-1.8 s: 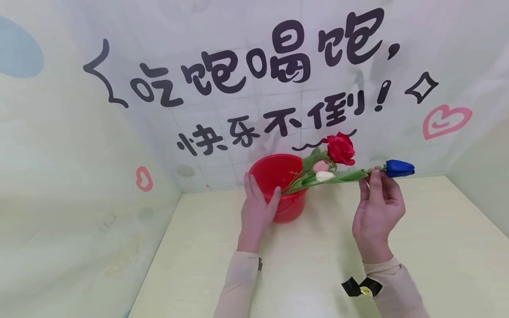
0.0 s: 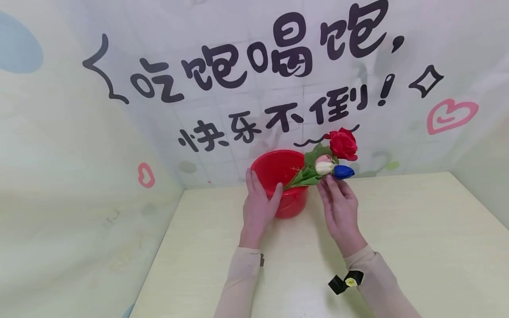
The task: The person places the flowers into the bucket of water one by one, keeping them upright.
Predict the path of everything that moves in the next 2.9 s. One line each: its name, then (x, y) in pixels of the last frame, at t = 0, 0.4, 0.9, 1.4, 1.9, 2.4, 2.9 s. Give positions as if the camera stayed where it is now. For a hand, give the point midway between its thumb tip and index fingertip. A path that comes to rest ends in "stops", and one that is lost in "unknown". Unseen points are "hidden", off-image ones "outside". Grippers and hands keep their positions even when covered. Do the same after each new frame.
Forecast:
right hand: (322, 175) (316, 177) (311, 181) (309, 186) (318, 194) (322, 192) unknown

